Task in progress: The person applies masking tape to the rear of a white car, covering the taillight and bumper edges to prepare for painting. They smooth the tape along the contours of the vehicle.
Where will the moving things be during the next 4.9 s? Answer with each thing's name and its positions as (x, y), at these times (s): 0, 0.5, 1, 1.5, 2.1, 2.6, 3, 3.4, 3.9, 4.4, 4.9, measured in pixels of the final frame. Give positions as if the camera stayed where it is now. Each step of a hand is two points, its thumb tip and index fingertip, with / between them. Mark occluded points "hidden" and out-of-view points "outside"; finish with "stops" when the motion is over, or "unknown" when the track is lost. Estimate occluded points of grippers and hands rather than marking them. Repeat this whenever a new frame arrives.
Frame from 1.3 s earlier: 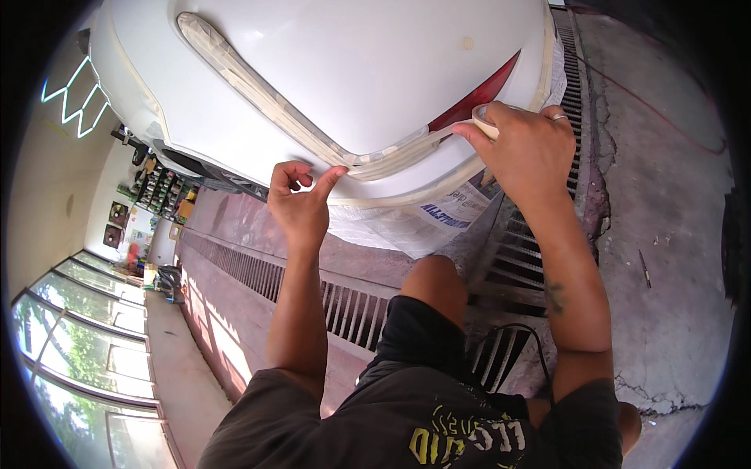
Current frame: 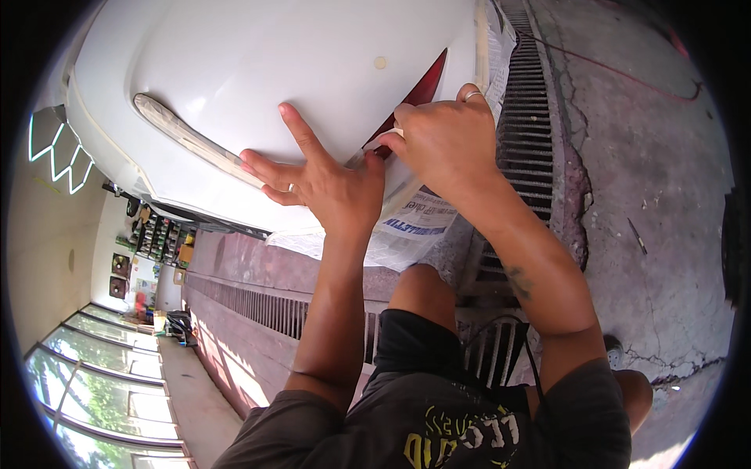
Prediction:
roll of masking tape: (397, 131) (489, 62) (426, 199) (415, 197) (422, 164) (421, 149) (424, 148) (507, 154) (541, 131) (454, 193) (451, 204)
left hand: (366, 155)/(279, 109) (363, 157)/(290, 107) (383, 238)/(356, 203) (322, 219)/(323, 221) (317, 197)/(316, 211) (305, 200)/(298, 233) (332, 191)/(326, 231) (329, 186)/(324, 225) (296, 196)/(283, 226) (443, 231)/(412, 192) (424, 232)/(413, 214)
right hand: (394, 137)/(413, 134) (457, 67)/(504, 67) (414, 221)/(431, 205) (398, 217)/(414, 200) (400, 175)/(421, 169) (402, 170)/(421, 163) (405, 171)/(420, 162) (479, 171)/(495, 176) (524, 122)/(541, 128) (453, 199)/(470, 191) (440, 213)/(465, 204)

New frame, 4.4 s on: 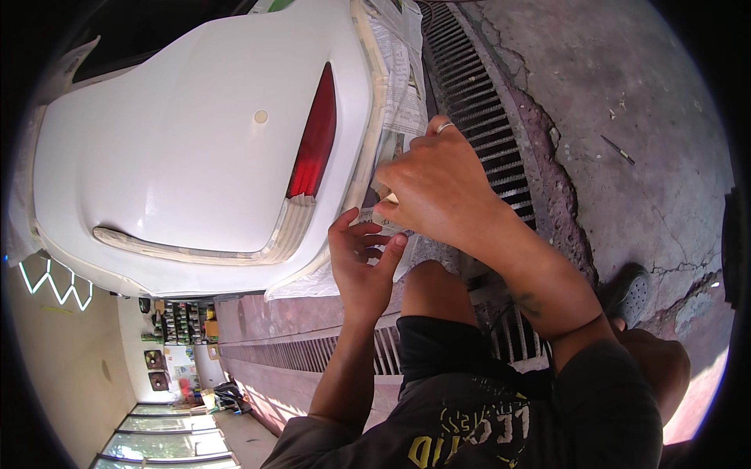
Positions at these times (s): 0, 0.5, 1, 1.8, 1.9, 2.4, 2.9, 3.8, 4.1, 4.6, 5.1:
roll of masking tape: (390, 197) (389, 211) (422, 176) (387, 181) (386, 179) (438, 218) (649, 36) (372, 64) (349, 64) (352, 74) (353, 70)
short strip of masking tape: hidden hidden (385, 220) (365, 260) (365, 267) (407, 264) (470, 249) (385, 163) (350, 163) (350, 167) (348, 169)
left hand: (399, 237)/(357, 210) (383, 244)/(368, 230) (359, 248)/(357, 233) (355, 271)/(357, 267) (358, 280)/(360, 277) (385, 285)/(386, 284) (430, 247)/(428, 240) (382, 209)/(370, 206) (348, 207)/(338, 197) (350, 212)/(339, 200) (354, 216)/(336, 204)
right hand: (391, 204)/(404, 189) (383, 223)/(402, 204) (390, 196)/(428, 189) (371, 242)/(367, 217) (365, 248)/(358, 225) (423, 223)/(406, 200) unknown

